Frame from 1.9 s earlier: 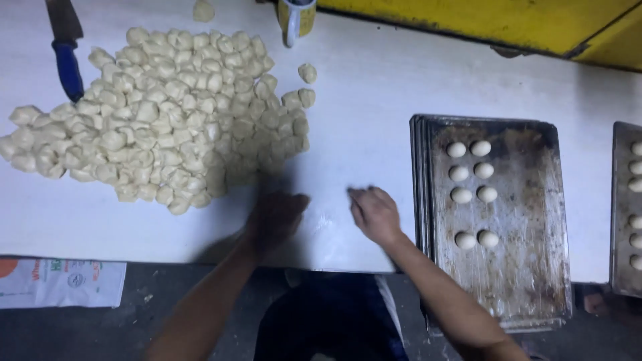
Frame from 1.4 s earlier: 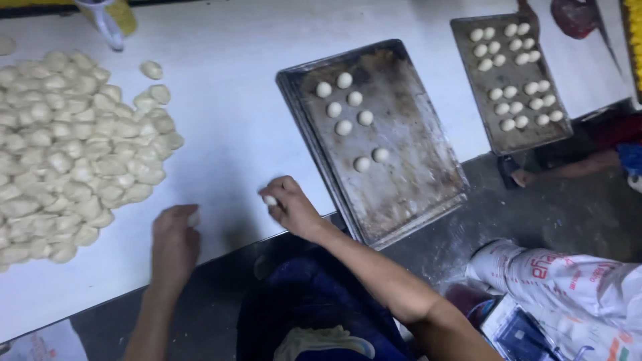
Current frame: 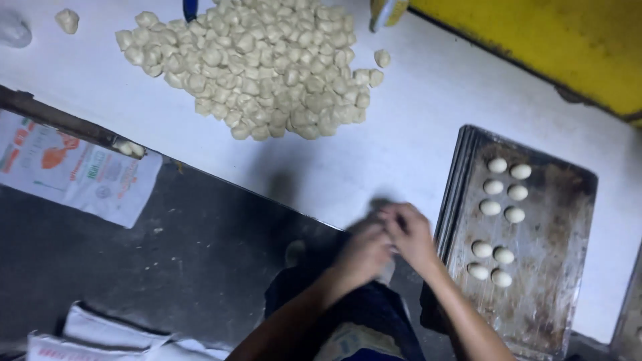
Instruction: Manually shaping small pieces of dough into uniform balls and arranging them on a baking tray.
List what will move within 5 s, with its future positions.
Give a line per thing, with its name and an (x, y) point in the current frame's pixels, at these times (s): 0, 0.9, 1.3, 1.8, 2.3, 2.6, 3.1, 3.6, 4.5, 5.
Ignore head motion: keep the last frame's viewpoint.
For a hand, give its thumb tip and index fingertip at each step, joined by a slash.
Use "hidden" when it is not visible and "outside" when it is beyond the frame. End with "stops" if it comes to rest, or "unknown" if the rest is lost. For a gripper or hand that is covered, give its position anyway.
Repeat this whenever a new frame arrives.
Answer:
left hand: (398, 240)/(403, 237) (375, 111)/(374, 112) (364, 171)/(346, 170) unknown
right hand: (386, 214)/(385, 212) (375, 200)/(377, 195) (387, 178)/(389, 181) (396, 183)/(392, 176) (384, 173)/(383, 171) (379, 208)/(378, 209) (385, 200)/(383, 200) (384, 188)/(384, 194) (371, 174)/(375, 180) (374, 183)/(378, 190)

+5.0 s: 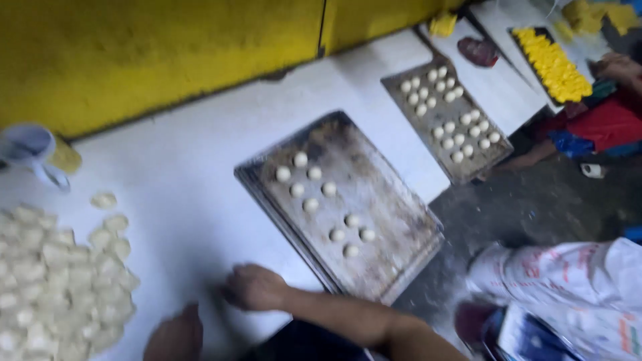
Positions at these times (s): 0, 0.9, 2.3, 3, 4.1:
small dough ball: hidden (190, 356) hidden hidden (359, 271)
small dough ball: hidden (261, 313) (384, 247) hidden (371, 252)
small dough ball: hidden hidden hidden (116, 221) (208, 261)
left hand: (199, 345)/(195, 330) (205, 357)/(182, 350) (358, 272)/(355, 258) outside outside
right hand: (223, 294)/(234, 291) (260, 336)/(249, 301) (385, 259)/(379, 239) (130, 226)/(109, 209) (205, 271)/(204, 258)

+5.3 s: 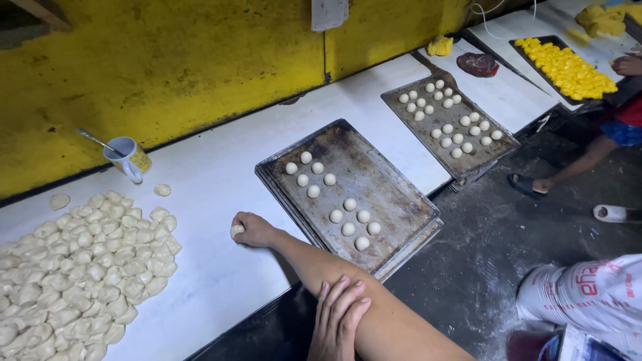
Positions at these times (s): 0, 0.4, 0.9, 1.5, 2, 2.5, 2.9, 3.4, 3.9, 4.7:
left hand: (371, 348)/(369, 301) (360, 342)/(361, 295) (324, 298)/(343, 293) (220, 342)/(217, 343) (170, 204)/(154, 207) (218, 293)/(212, 302) (221, 309)/(220, 303) (222, 296)/(219, 290) (220, 289)/(221, 286) (220, 253)/(219, 251)
right hand: (237, 238)/(235, 230) (235, 236)/(237, 227) (238, 233)/(239, 224) (233, 239)/(230, 232) (231, 242)/(232, 233) (250, 269)/(260, 263) (259, 277)/(259, 275) (260, 267)/(259, 265) (260, 265)/(257, 262) (231, 243)/(235, 243)

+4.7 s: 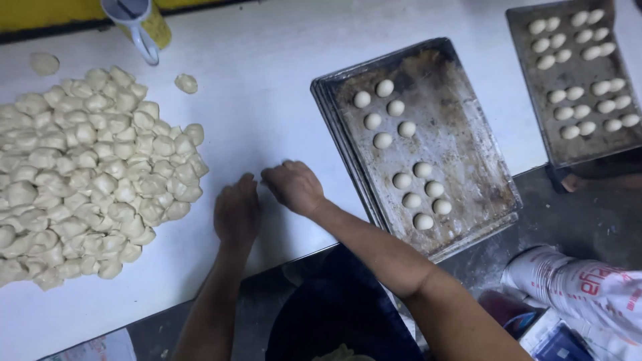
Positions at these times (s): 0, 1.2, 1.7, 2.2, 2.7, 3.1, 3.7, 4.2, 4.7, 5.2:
small dough ball: hidden hidden (314, 219) (436, 68) (437, 73) stops
small dough ball: hidden hidden (254, 223) (427, 72) (418, 83) stops
small dough ball: hidden hidden hidden hidden hidden (176, 149) (276, 233) hidden hidden hidden
left hand: (251, 191)/(250, 186) (255, 199)/(251, 196) (258, 229)/(258, 207) (426, 76)/(426, 65) (408, 122)/(402, 83) (231, 229)/(226, 224) (102, 215)/(83, 208) (251, 250)/(245, 256) (245, 210)/(239, 199) (242, 192)/(236, 176)
right hand: (267, 183)/(271, 183) (269, 196)/(273, 194) (321, 219)/(309, 209) (437, 76)/(439, 60) (438, 74)/(448, 53) (210, 151)/(184, 125) (283, 224)/(279, 210) (280, 225)/(300, 219) (304, 212)/(298, 203) (291, 189)/(294, 189)

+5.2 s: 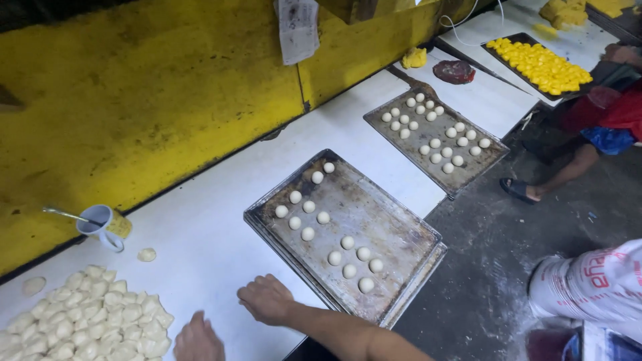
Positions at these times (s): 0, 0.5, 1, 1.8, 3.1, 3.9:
small dough ball: hidden hidden hidden hidden (341, 181) (324, 188)
left hand: (208, 324)/(200, 311) (200, 330)/(196, 318) (197, 331)/(194, 326) (204, 338)/(200, 343) (330, 216)/(322, 204) (236, 311)/(225, 304)
right hand: (241, 300)/(246, 299) (235, 303)/(232, 304) (218, 311)/(221, 305) (225, 316)/(228, 310) (344, 187)/(340, 176) (267, 278)/(261, 277)

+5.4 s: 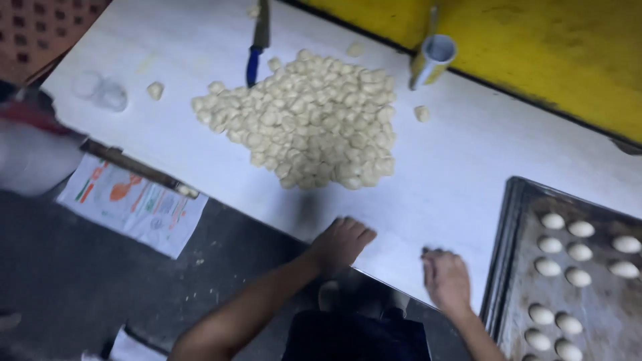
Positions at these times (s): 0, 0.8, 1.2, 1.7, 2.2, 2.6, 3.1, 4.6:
small dough ball: hidden hidden hidden hidden hidden hidden (369, 233) (620, 290)
small dough ball: hidden hidden hidden hidden hidden hidden (436, 265) outside
left hand: (360, 244)/(368, 239) (387, 235)/(387, 231) (390, 234)/(392, 226) (364, 233)/(365, 233) (396, 217)/(390, 215) (389, 227)/(388, 225) (362, 238)/(378, 224) (628, 276)/(630, 247)
right hand: (425, 261)/(426, 255) (416, 248)/(417, 241) (415, 252)/(417, 242) (428, 255)/(430, 256) (420, 223)/(425, 220) (424, 235)/(423, 227) (435, 277)/(437, 255) outside

